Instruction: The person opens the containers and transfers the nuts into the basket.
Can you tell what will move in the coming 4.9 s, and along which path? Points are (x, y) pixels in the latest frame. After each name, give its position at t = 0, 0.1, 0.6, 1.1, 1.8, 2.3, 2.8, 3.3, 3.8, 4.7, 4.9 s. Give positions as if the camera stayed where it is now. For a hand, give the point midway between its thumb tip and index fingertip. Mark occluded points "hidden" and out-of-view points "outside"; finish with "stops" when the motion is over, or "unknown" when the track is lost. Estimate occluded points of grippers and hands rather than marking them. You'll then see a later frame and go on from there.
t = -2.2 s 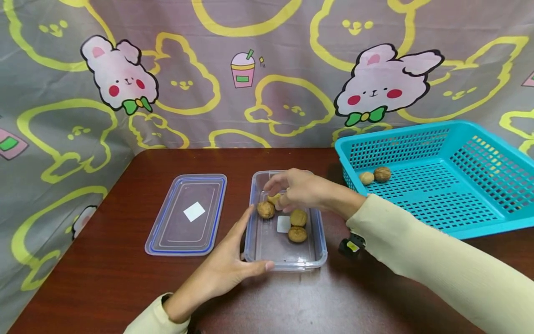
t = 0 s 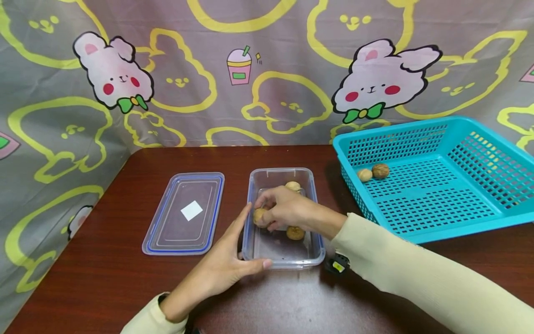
brown walnut: (260, 217) (262, 216) (280, 195) (332, 171) (372, 174) (374, 194) (374, 194) stops
right hand: (257, 218) (259, 215) (275, 196) (328, 168) (370, 174) (369, 192) (371, 190) (368, 172) (334, 181) (279, 217) (277, 218)

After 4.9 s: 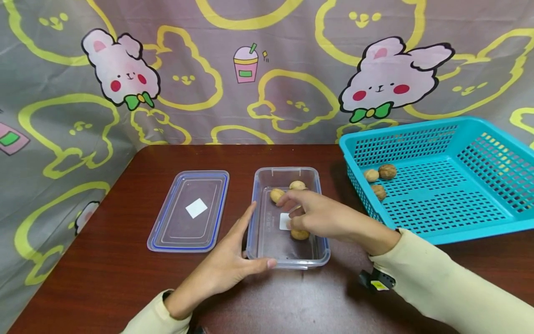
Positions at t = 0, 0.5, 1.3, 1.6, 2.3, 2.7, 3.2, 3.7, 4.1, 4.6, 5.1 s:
golden-brown walnut: (300, 233) (285, 230) (266, 225) (265, 225) (269, 218) (283, 206) (334, 182) (384, 176) (401, 185) (402, 197) (400, 200)
right hand: (282, 217) (275, 223) (265, 223) (265, 224) (265, 221) (278, 210) (328, 182) (381, 174) (395, 180) (399, 193) (398, 196)

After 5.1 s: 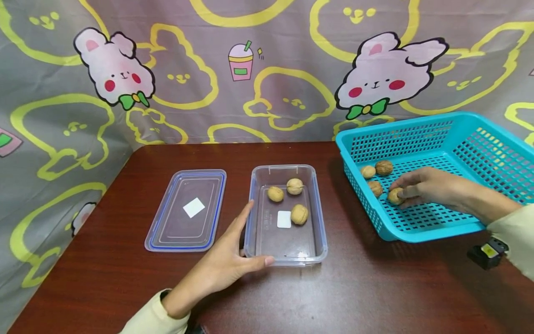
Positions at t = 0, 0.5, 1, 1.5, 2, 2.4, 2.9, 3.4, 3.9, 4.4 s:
right hand: (395, 192) (410, 184) (400, 170) (338, 173) (295, 188) (280, 190) (272, 190) (269, 198) (268, 206) (268, 201)

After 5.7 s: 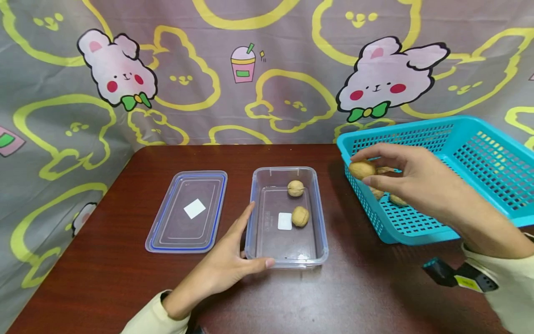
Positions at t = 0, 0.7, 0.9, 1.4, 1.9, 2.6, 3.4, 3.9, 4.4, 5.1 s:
smooth tan walnut: (362, 170) (405, 154) (405, 155) (407, 166) (408, 177) (405, 183) stops
right hand: (355, 170) (405, 154) (404, 156) (405, 166) (404, 177) (403, 180) (380, 161) (336, 178) (298, 196) (277, 202)

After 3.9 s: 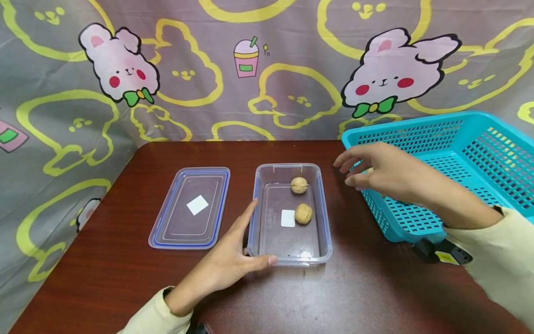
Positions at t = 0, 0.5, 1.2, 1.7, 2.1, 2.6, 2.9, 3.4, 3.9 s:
round yellowish walnut: (303, 213) (303, 213) (295, 210) (289, 207) (278, 210) (268, 213) (267, 214) (265, 210) (270, 204)
right hand: (341, 175) (302, 193) (280, 200) (283, 196) (277, 199) (269, 208) (269, 210) (262, 213) (266, 207)

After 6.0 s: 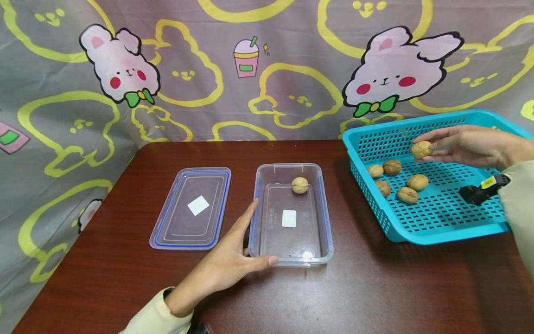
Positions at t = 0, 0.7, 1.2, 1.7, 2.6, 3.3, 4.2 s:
round yellowish walnut: (421, 149) (415, 165) (419, 161) stops
right hand: (421, 142) (421, 159) unknown

